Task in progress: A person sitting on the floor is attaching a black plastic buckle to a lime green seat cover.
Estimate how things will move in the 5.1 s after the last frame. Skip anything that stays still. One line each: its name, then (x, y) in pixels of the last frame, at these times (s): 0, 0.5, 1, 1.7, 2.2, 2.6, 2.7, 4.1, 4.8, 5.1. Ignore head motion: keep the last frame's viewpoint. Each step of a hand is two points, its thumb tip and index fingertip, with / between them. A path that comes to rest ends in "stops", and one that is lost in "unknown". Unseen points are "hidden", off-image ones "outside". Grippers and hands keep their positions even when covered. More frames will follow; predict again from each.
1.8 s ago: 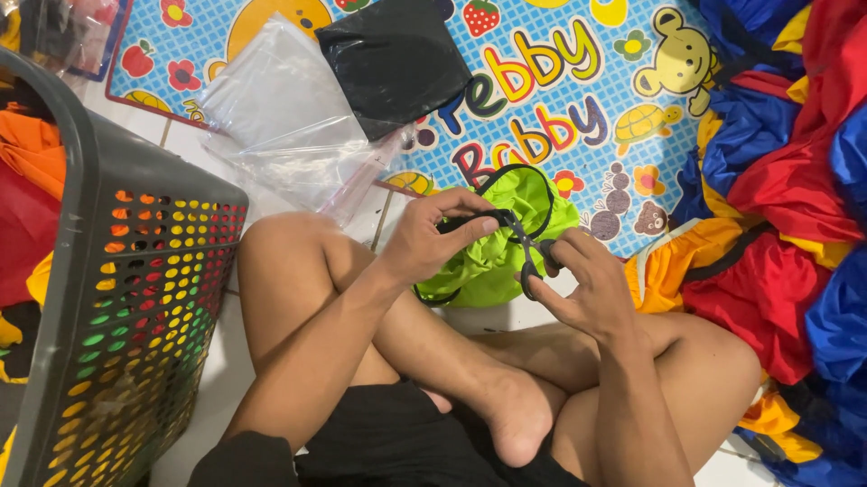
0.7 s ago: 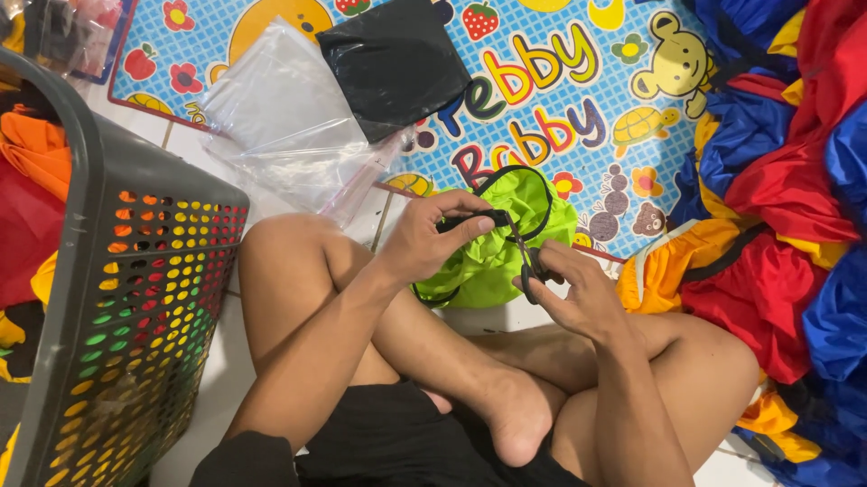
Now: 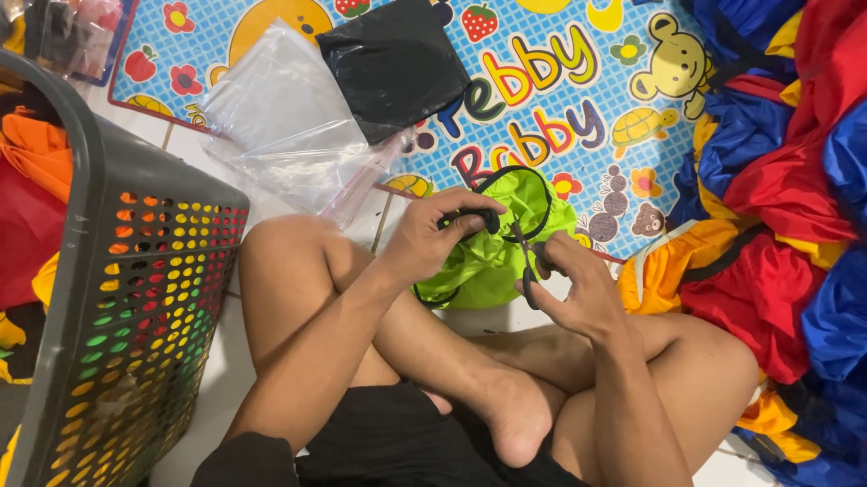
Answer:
lime green cover with black trim: (494, 252) (492, 251) (496, 251) (495, 254) (494, 258) (491, 258) (491, 256) (499, 267) (511, 266) (511, 274)
black-handled scissors: (527, 253) (517, 258) (551, 237) (537, 247) (525, 256) (523, 253) (545, 242) (561, 216) (602, 215) (610, 209)
left hand: (489, 214)/(504, 202) (490, 215)/(506, 204) (475, 218)/(496, 188) (501, 234)/(500, 191) (498, 237)/(501, 214) (495, 245)/(494, 220) (504, 235)/(505, 207) (479, 261)/(510, 231) (488, 210)/(490, 216) (489, 217)/(489, 239)
right hand: (518, 283)/(543, 280) (514, 282)/(534, 280) (538, 246)/(548, 264) (528, 264)/(543, 275) (518, 280)/(544, 276) (519, 269)/(545, 277) (528, 254)/(544, 262) (532, 263)/(564, 239) (567, 228)/(610, 226) (575, 229)/(617, 222)

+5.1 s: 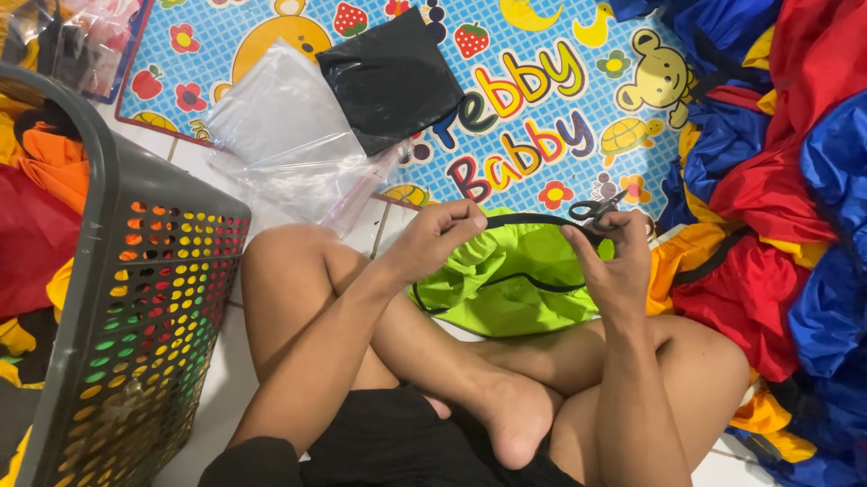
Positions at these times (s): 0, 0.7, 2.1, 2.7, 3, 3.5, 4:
black-handled scissors: (597, 211) (592, 216) (561, 224) (580, 223) (585, 221) (552, 227) (579, 221)
left hand: (481, 220)/(482, 240) (506, 251)/(511, 251) (508, 248)/(507, 243) (505, 247)/(502, 240) (506, 247)/(504, 241) (506, 259)/(499, 260) (507, 250)/(504, 243)
right hand: (565, 230)/(604, 223) (515, 260)/(573, 237) (518, 256)/(556, 246) (549, 245)/(576, 244) (547, 246)/(582, 241) (524, 266)/(548, 254) (543, 249)/(575, 246)

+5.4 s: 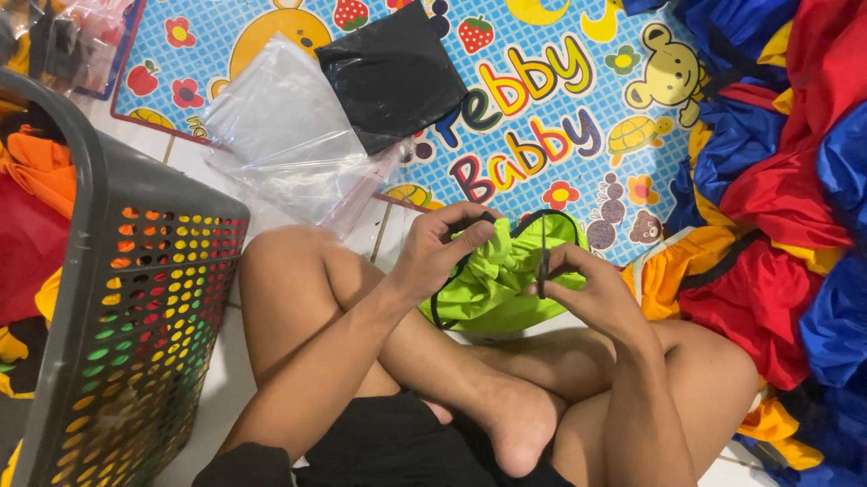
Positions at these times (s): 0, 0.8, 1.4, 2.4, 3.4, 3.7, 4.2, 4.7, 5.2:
lime green cover with black trim: (501, 277) (490, 289) (495, 301) (490, 296) (502, 284) stops
black-handled scissors: (543, 262) (537, 276) (527, 286) (517, 270) (575, 249) (592, 243) (570, 208) (567, 224) (597, 207)
left hand: (491, 222)/(500, 214) (504, 250)/(507, 256) (487, 233)/(509, 257) (490, 226)/(489, 257) (485, 218)/(510, 199) (492, 228)/(501, 206) (510, 264)/(509, 222) (499, 246)/(512, 228) (507, 247)/(507, 255)
right hand: (534, 290)/(546, 273) (527, 293)/(547, 274) (514, 301)/(546, 282) (522, 288)/(545, 280) (557, 251)/(559, 258) (594, 221)/(567, 216) (531, 257)/(561, 221) (560, 229)/(595, 228) (616, 224)/(596, 225)

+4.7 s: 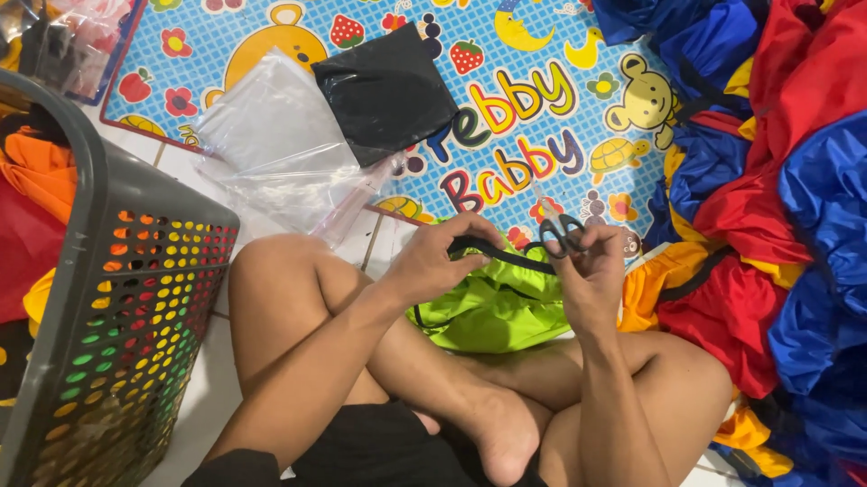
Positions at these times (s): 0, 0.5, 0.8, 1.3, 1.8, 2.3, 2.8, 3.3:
lime green cover with black trim: (493, 298) (493, 297) (491, 300) (493, 304) (500, 280) (491, 289) (493, 277) (495, 267)
black-handled scissors: (559, 231) (586, 216) (534, 238) (534, 238) (534, 238) (534, 238) (534, 238) hidden
left hand: (490, 256)/(503, 239) (498, 257)/(497, 265) (477, 229)/(495, 234) (499, 276)/(513, 242) (428, 204)/(439, 202) (519, 277)/(519, 261) (485, 236)/(472, 255) (473, 216)/(448, 221)
right hand: (547, 242)/(580, 241) (600, 237)/(581, 238) (569, 248)/(563, 215) (529, 279)/(533, 271) (594, 251)/(595, 275) (529, 256)/(530, 287) (541, 257)/(542, 251) (577, 252)/(575, 246)

